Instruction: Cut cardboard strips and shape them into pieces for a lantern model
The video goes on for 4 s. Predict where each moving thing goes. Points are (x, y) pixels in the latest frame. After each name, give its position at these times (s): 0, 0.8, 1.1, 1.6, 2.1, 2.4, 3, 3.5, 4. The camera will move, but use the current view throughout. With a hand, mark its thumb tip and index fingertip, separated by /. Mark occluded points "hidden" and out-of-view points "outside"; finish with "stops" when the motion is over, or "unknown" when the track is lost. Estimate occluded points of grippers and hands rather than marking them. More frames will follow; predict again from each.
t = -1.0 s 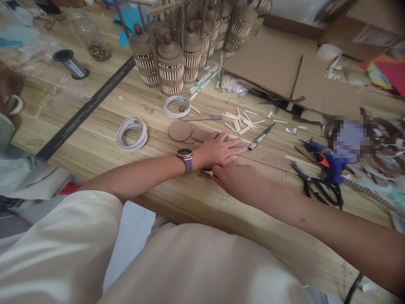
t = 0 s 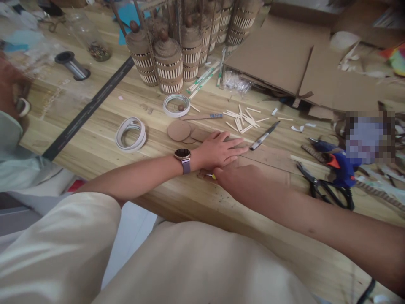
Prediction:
yellow and black utility knife: (215, 177) (267, 190) (252, 192) (304, 205) (332, 185) (313, 176) (388, 189) stops
rectangular cardboard sheet with printed back: (259, 169) (243, 170) (242, 170) (243, 173) (242, 173) (244, 172) (250, 169) (268, 162) (269, 151)
left hand: (237, 158)/(247, 150) (237, 157)/(247, 149) (237, 157)/(247, 149) (236, 157)/(246, 149) (238, 149)/(246, 142) (237, 156)/(243, 145) (221, 174)/(234, 166) (230, 145)/(220, 147) (250, 135)/(237, 128)
right hand: (234, 177)/(222, 178) (256, 185)/(260, 186) (241, 184)/(242, 185) (293, 200)/(283, 196) (284, 172)/(283, 167) (266, 178)/(265, 164) (289, 197)/(273, 184) (325, 175)/(312, 169) (318, 153)/(305, 139)

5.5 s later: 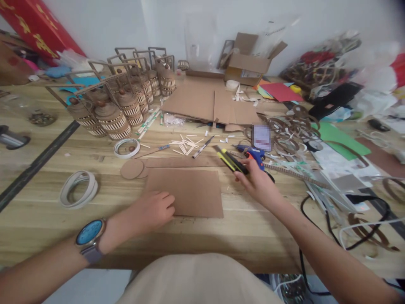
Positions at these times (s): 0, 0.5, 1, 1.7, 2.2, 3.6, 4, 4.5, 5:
yellow and black utility knife: (234, 163) (259, 209) (259, 217) (252, 214) (252, 221) (247, 199) (245, 199) (245, 207) (243, 205)
rectangular cardboard sheet with printed back: (184, 193) (186, 192) (187, 193) (187, 187) (187, 186) (188, 186) (188, 185) (187, 186) (187, 190)
left hand: (170, 213)/(163, 216) (185, 210)/(188, 191) (183, 222)/(197, 181) (177, 209)/(198, 178) (181, 210)/(200, 181) (201, 202)/(205, 178) (201, 202)/(205, 178) (202, 202)/(204, 177) (199, 191)/(203, 179)
right hand: (236, 171)/(235, 164) (263, 217)/(252, 214) (259, 216)/(259, 228) (251, 222)/(245, 208) (251, 228)/(240, 213) (243, 203)/(236, 189) (244, 206)/(237, 191) (242, 212)/(235, 197) (241, 208)/(234, 194)

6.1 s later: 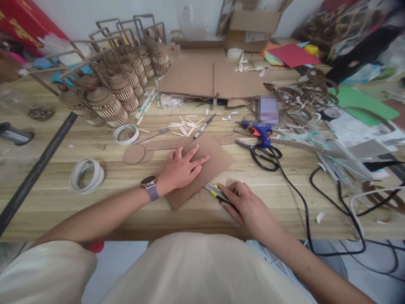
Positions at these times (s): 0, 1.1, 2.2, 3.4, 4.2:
yellow and black utility knife: (221, 196) (202, 215) (199, 217) (249, 164) (193, 169)
rectangular cardboard sheet with printed back: (193, 170) (195, 167) (197, 167) (219, 213) (218, 207)
left hand: (199, 167)/(208, 159) (200, 166)/(208, 158) (201, 166)/(207, 155) (182, 216)/(188, 213) (173, 201)/(184, 193)
right hand: (226, 204)/(219, 188) (209, 217)/(199, 203) (206, 222)/(197, 207) (240, 171)/(240, 167) (192, 173)/(198, 171)

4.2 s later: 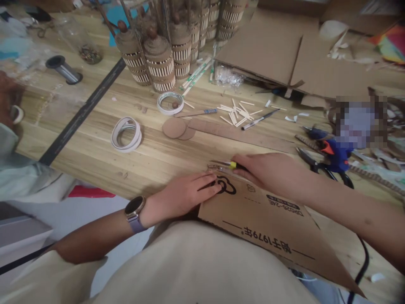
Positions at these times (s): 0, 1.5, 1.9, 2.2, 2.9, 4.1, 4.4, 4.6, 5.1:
yellow and black utility knife: (238, 166) (228, 172) (227, 172) (238, 176) (270, 153) stops
rectangular cardboard sheet with printed back: (266, 221) (268, 223) (269, 223) (268, 224) (267, 216) (227, 101) stops
narrow cardboard strip: hidden hidden hidden hidden hidden (372, 169) (321, 160) (312, 153) (255, 125)
left hand: (208, 192)/(221, 188) (207, 194)/(215, 190) (207, 195)/(212, 189) (207, 195)/(213, 191) (206, 193)/(216, 189) (206, 125)/(222, 108) (272, 197)/(270, 183) (266, 189)/(264, 192) (273, 151)/(264, 157)
right hand: (234, 170)/(238, 169) (242, 176)/(234, 176) (242, 174)/(234, 176) (254, 177)/(244, 179) (213, 163)/(213, 162) outside outside/(357, 91) outside/(337, 84) (263, 174)/(261, 171)

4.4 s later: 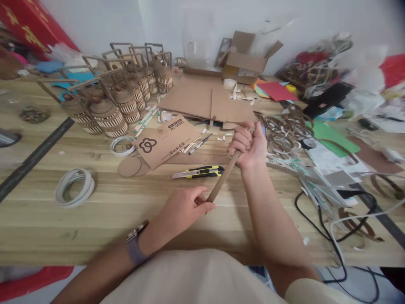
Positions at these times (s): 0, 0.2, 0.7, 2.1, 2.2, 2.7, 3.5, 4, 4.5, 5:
narrow cardboard strip: (229, 167) (224, 164) (185, 154) (179, 166) (182, 166) (163, 172) (144, 186) (143, 187) (141, 192) (145, 190)
black scissors: (253, 174) (253, 174) (253, 174) (253, 174) (253, 174) (253, 174) (246, 184) (217, 201) (210, 205) (214, 209)
left hand: (212, 205)/(212, 193) (208, 200)/(210, 202) (197, 170)/(199, 175) (196, 185)/(196, 189) (199, 191)/(200, 190) (193, 183)/(188, 184) (194, 184)/(187, 192) (197, 174)/(191, 180) (197, 177)/(193, 181) (203, 179)/(198, 184)
right hand: (257, 117)/(229, 124) (252, 116)/(222, 121) (199, 189)/(197, 186) (207, 187)/(204, 188) (207, 188)/(203, 189) (203, 191)/(200, 194) (250, 189)/(251, 189) (212, 205)/(202, 190) (207, 207)/(195, 191) (210, 208)/(197, 195)

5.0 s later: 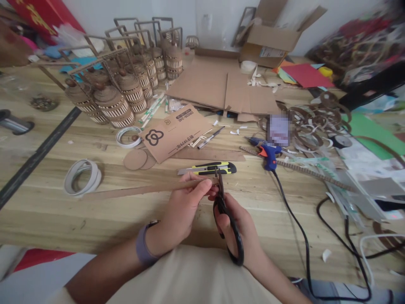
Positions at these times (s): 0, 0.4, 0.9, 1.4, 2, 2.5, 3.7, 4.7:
narrow cardboard strip: (149, 189) (172, 184) (192, 181) (199, 159) (207, 160) (213, 171) stops
black scissors: (227, 217) (254, 188) (259, 190) stops
left hand: (214, 181)/(207, 185) (222, 194)/(213, 194) (227, 202)/(219, 194) (222, 192)/(218, 192) (223, 192)/(222, 194) (215, 204)/(216, 207) (208, 208)/(211, 215) (211, 205)/(214, 213)
right hand: (221, 216)/(206, 195) (249, 192)/(255, 179) (232, 204)/(229, 205) (228, 207)/(222, 205) (227, 206)/(224, 209) (224, 202)/(220, 205) (227, 201)/(223, 208) (223, 201)/(221, 205)

